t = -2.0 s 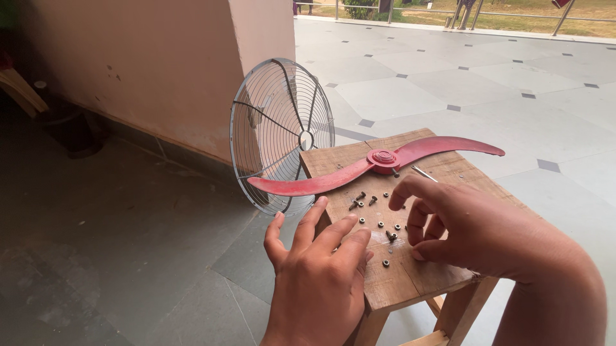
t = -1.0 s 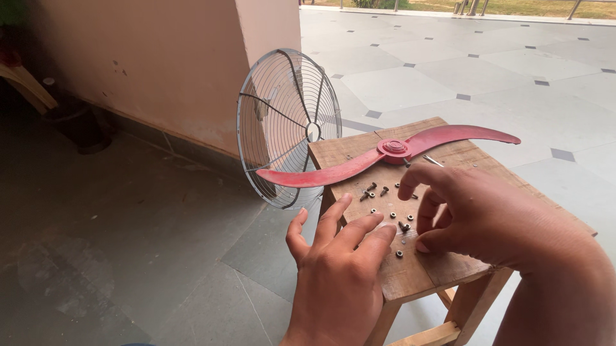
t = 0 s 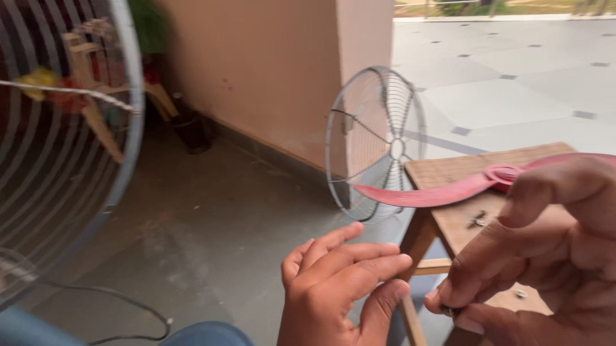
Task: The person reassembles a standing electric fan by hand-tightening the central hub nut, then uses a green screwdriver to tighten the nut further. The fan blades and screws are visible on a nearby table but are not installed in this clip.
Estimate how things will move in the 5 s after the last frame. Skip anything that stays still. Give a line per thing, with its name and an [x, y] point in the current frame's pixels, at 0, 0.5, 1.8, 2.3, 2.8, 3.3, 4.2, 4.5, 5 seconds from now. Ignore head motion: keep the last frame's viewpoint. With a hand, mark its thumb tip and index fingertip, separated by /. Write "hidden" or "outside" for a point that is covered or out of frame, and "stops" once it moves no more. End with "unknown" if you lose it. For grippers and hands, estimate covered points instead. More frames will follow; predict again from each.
small metal screw: [449, 310] [348, 258] hidden hidden outside outside hidden hidden hidden
left hand: [405, 287]/[404, 262] [275, 290]/[283, 261] outside outside outside outside outside outside outside
right hand: [463, 307]/[501, 212] [281, 281]/[298, 210] outside outside outside outside outside outside outside

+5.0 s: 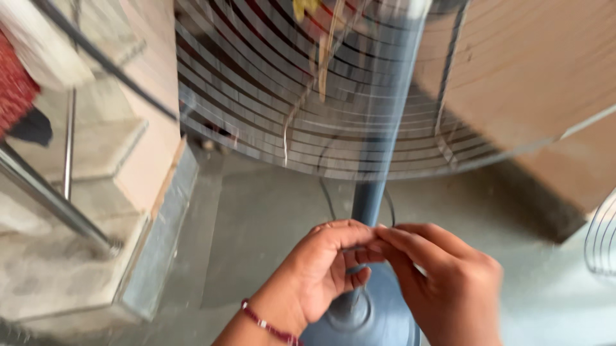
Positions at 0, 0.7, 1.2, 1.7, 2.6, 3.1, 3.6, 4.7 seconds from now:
small metal screw: hidden [487, 33] outside outside outside outside outside outside
left hand: [366, 228]/[370, 234] outside outside outside outside outside outside outside
right hand: [387, 239]/[386, 224] outside outside outside outside outside outside outside

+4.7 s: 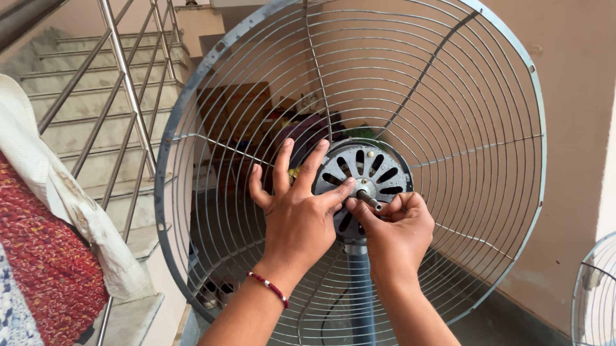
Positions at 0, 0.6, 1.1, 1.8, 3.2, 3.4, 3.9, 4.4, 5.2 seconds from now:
left hand: [337, 200]/[355, 189] [337, 200]/[355, 189] [348, 207]/[352, 192] [347, 202]/[346, 199] [352, 201]/[348, 199] [350, 203]/[349, 191] [351, 201]/[348, 198] [347, 191]/[347, 192] [210, 274]/[156, 264]
right hand: [354, 200]/[390, 209] [353, 196]/[388, 206] [362, 207]/[386, 198] [363, 209]/[370, 195] [369, 209]/[374, 196] [368, 208]/[375, 195] [367, 207]/[374, 195] [368, 207]/[372, 193] [342, 210]/[344, 203]

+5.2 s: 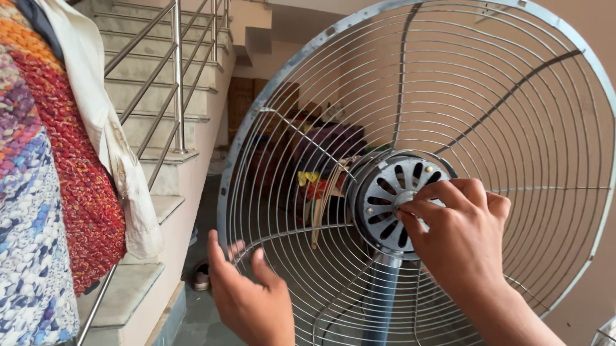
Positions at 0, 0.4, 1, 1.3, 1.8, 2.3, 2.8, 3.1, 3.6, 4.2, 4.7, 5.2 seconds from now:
left hand: [258, 253]/[210, 232] [257, 290]/[221, 270] [255, 289]/[221, 268] [257, 292]/[223, 267] [257, 289]/[226, 267] [255, 292]/[223, 266] [252, 291]/[221, 266] [252, 293]/[220, 267] [255, 294]/[224, 269] [256, 294]/[228, 274] stops
right hand: [403, 216]/[406, 209] [394, 220]/[399, 211] [385, 212]/[391, 206] [396, 215]/[390, 211] [378, 216]/[383, 203] [398, 211]/[381, 199] [375, 214]/[386, 213] [374, 211]/[381, 202] [383, 213]/[386, 196] [382, 202]/[385, 204] [389, 197]/[380, 200] [393, 213]/[386, 212]

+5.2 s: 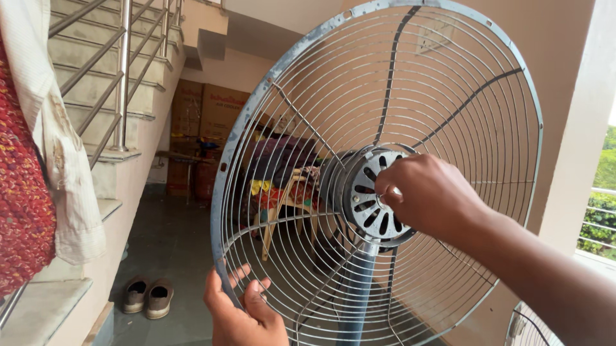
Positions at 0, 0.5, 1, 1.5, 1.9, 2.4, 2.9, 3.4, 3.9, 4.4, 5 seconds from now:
right hand: [389, 197]/[382, 197] [390, 204]/[377, 194] [383, 204]/[382, 197] [383, 208]/[382, 195] [395, 202]/[388, 197] [394, 206]/[397, 205] [392, 209]/[396, 213] [397, 208]/[401, 206] [398, 207]/[390, 198] [398, 203]/[398, 200] [399, 202]/[400, 197]

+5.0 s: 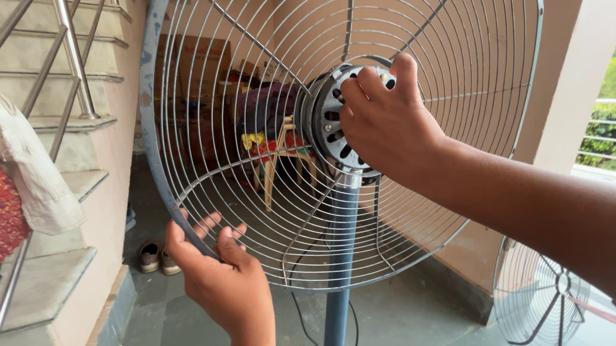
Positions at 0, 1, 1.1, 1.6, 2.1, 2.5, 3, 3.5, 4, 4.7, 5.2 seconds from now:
left hand: [222, 235]/[180, 212] [223, 224]/[152, 230] [248, 218]/[174, 221] [374, 209]/[390, 201] [429, 222]/[447, 228] [487, 244]/[491, 234] [577, 260]/[571, 226] outside outside outside [557, 250]/[552, 236]
right hand: [372, 124]/[372, 118] [442, 20]/[459, 32] [485, 52]/[492, 78] [542, 188]/[494, 209] [553, 231]/[518, 236] [518, 266]/[500, 236] [552, 253]/[514, 237] outside outside outside [602, 210]/[595, 204]

